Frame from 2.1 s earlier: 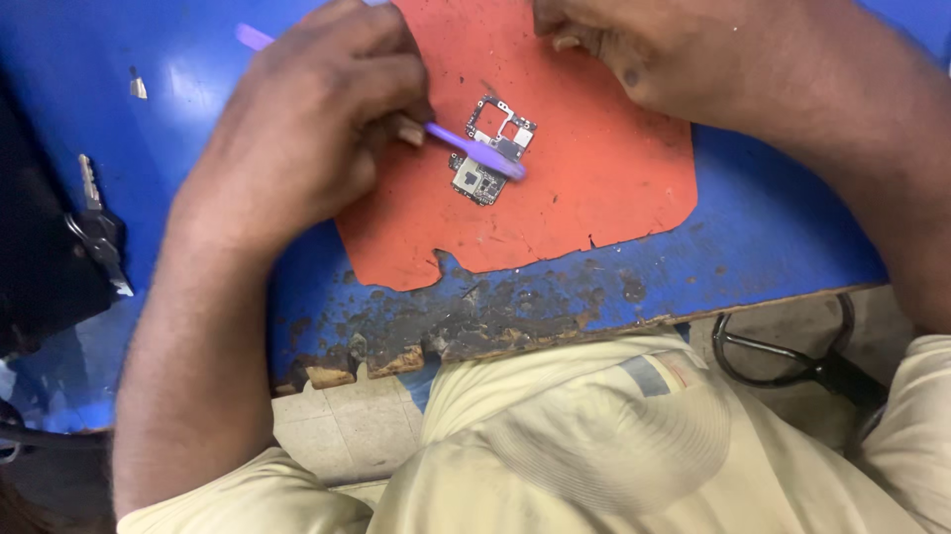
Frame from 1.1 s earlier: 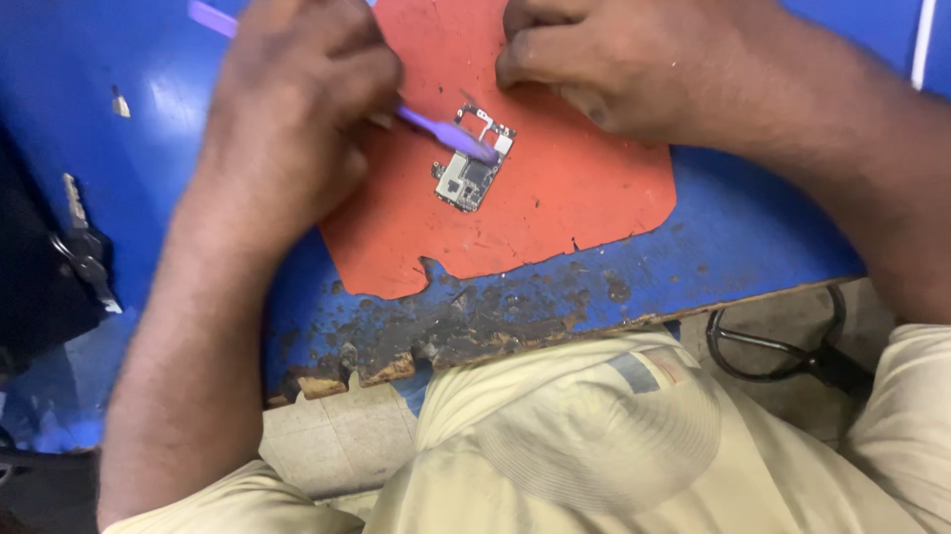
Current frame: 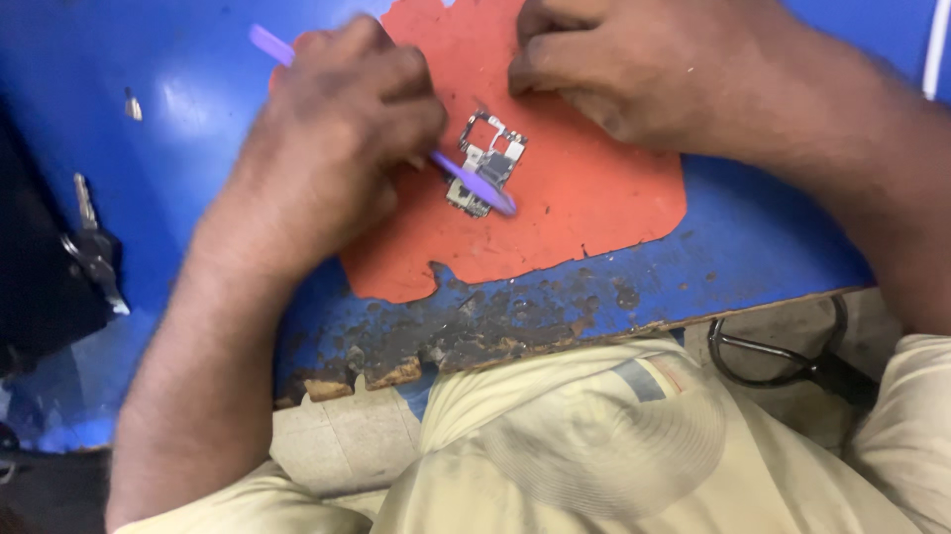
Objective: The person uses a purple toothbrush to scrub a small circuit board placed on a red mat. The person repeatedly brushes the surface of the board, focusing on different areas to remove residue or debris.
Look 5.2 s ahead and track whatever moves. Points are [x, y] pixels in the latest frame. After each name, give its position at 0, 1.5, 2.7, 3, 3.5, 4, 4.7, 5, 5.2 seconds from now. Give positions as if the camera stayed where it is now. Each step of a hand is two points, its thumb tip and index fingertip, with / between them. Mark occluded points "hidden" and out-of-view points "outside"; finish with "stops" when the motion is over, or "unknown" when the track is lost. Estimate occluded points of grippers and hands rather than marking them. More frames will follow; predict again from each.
purple toothbrush: [444, 163] [434, 189] [430, 131] [433, 125] [467, 146] [450, 122] [474, 146] [472, 146] [433, 122]
left hand: [400, 152]/[415, 146] [390, 168]/[416, 165] [382, 129]/[393, 130] [397, 123]/[392, 124] [426, 140]/[423, 136] [405, 129]/[411, 121] [449, 140]/[431, 130] [438, 138]/[427, 133] [385, 130]/[391, 125]

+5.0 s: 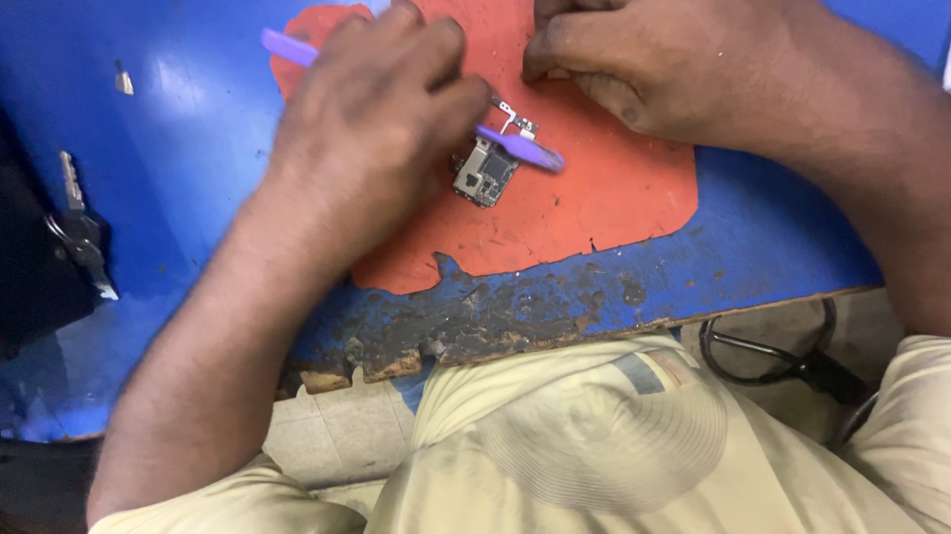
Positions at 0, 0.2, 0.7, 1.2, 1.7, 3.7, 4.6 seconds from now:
purple toothbrush: [487, 135] [448, 109] [429, 109] [443, 160] [412, 152] hidden hidden
small circuit board: [495, 156] [495, 156] [495, 156] [495, 156] [495, 156] [522, 131] [509, 158]
left hand: [452, 126]/[442, 121] [397, 116]/[405, 111] [382, 105]/[387, 108] [392, 145]/[411, 139] [376, 143]/[384, 133] [515, 134]/[492, 118] [470, 207]/[503, 103]

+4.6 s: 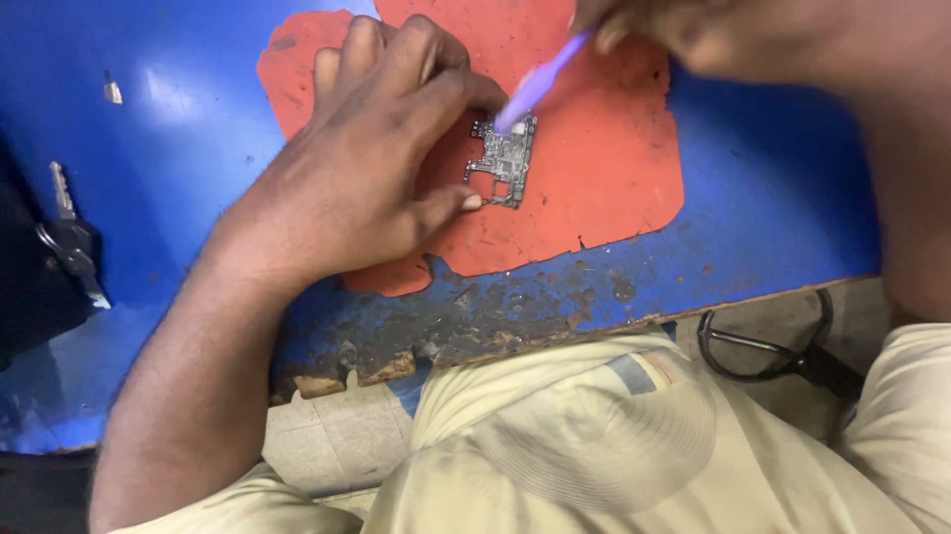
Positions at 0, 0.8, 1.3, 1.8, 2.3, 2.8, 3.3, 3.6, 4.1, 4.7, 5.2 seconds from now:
purple toothbrush: hidden [525, 145] [557, 97] [531, 150] [561, 94] [523, 126] [531, 83] [531, 89] [523, 108] [522, 115] [525, 124]
left hand: [463, 211]/[493, 104] [445, 212]/[506, 114] [446, 211]/[502, 116] [448, 212]/[507, 118] [445, 210]/[505, 115] [443, 208]/[508, 82] [442, 209]/[506, 79] [441, 210]/[508, 85] [441, 205]/[507, 73] [441, 200]/[499, 75] [440, 205]/[495, 109]

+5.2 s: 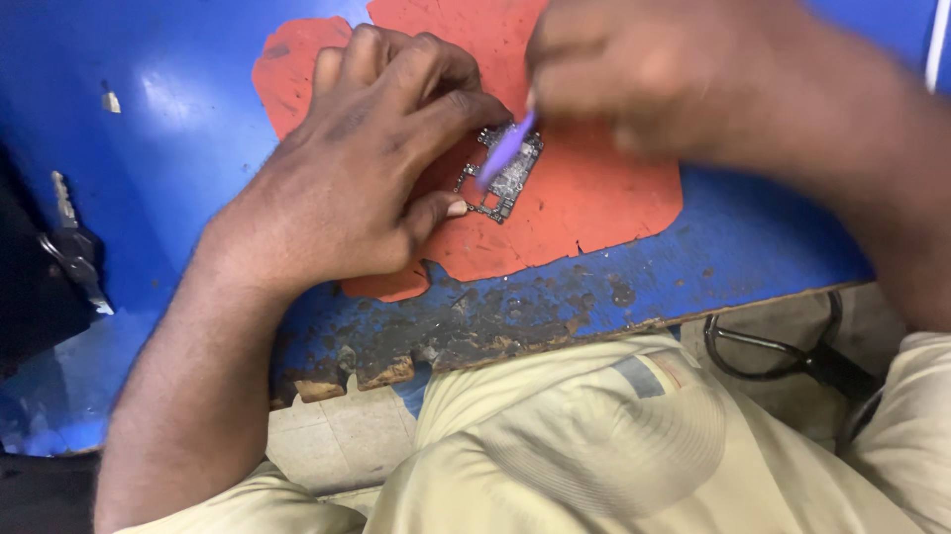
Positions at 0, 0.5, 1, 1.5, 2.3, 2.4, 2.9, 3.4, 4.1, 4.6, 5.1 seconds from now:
purple toothbrush: [523, 129] [539, 110] [522, 155] [551, 121] [539, 136] [526, 166] [556, 88] [511, 152] [524, 100] [509, 142] [532, 101]
left hand: [438, 211]/[493, 114] [438, 207]/[490, 113] [433, 211]/[487, 115] [433, 210]/[489, 118] [429, 208]/[492, 123] [431, 208]/[490, 123] [433, 211]/[487, 110] [432, 209]/[490, 119] [435, 210]/[497, 85] [433, 205]/[496, 91] [436, 211]/[491, 114]
right hand: [607, 112]/[579, 98] [620, 119]/[583, 99] [630, 128]/[584, 112] [630, 124]/[582, 113] [627, 129]/[593, 106] [626, 156]/[591, 125] [649, 102]/[601, 87] [620, 142]/[580, 110] [615, 126]/[573, 101] [609, 129]/[570, 105] [626, 111]/[576, 90]

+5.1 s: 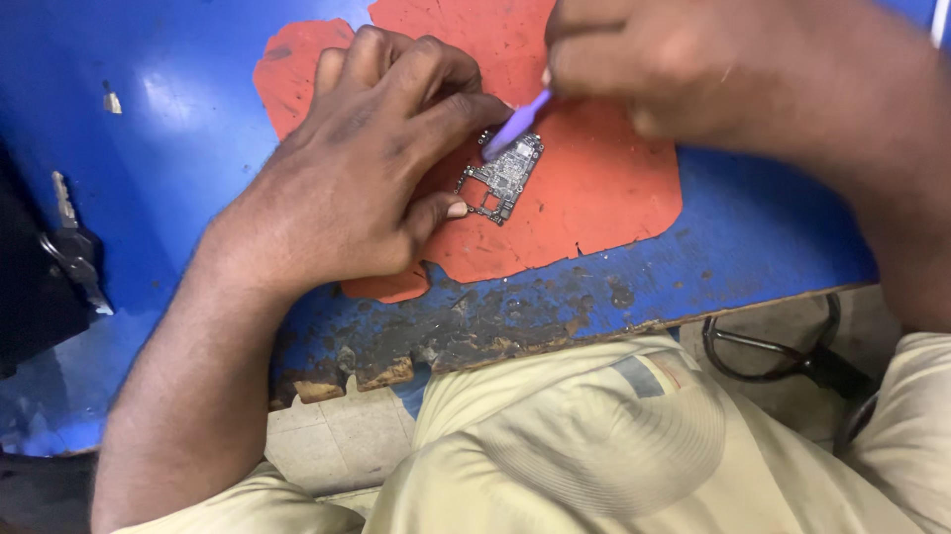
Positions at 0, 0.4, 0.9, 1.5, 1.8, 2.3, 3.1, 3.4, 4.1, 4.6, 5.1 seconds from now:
purple toothbrush: [535, 105] [515, 144] [546, 99] [537, 120] [537, 124] [522, 151] [544, 124] [550, 116] [557, 117] [529, 167] [548, 134]
right hand: [628, 116]/[579, 94] [613, 129]/[580, 107] [627, 116]/[586, 99] [624, 134]/[590, 112] [628, 138]/[584, 115] [622, 128]/[591, 110] [628, 137]/[604, 113] [627, 116]/[603, 101] [630, 120]/[609, 102] [612, 142]/[601, 127] [631, 142]/[605, 119]

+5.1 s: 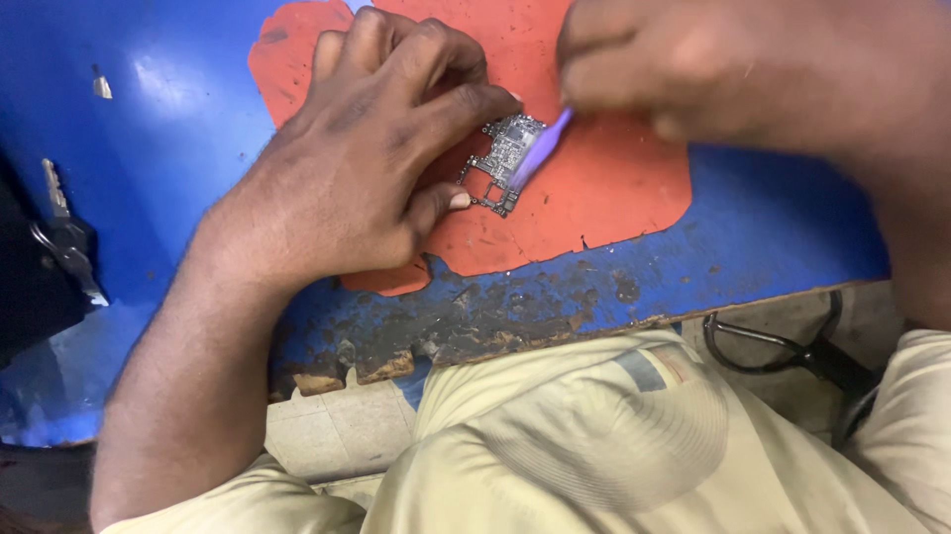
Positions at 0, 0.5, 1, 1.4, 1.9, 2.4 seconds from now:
purple toothbrush: [557, 128] [537, 154] [559, 97] [535, 106] [537, 99] [516, 142]
right hand: [642, 137]/[616, 113] [642, 142]/[609, 115] [633, 106]/[615, 94] [633, 106]/[600, 85] [628, 120]/[587, 95] [620, 141]/[573, 112]

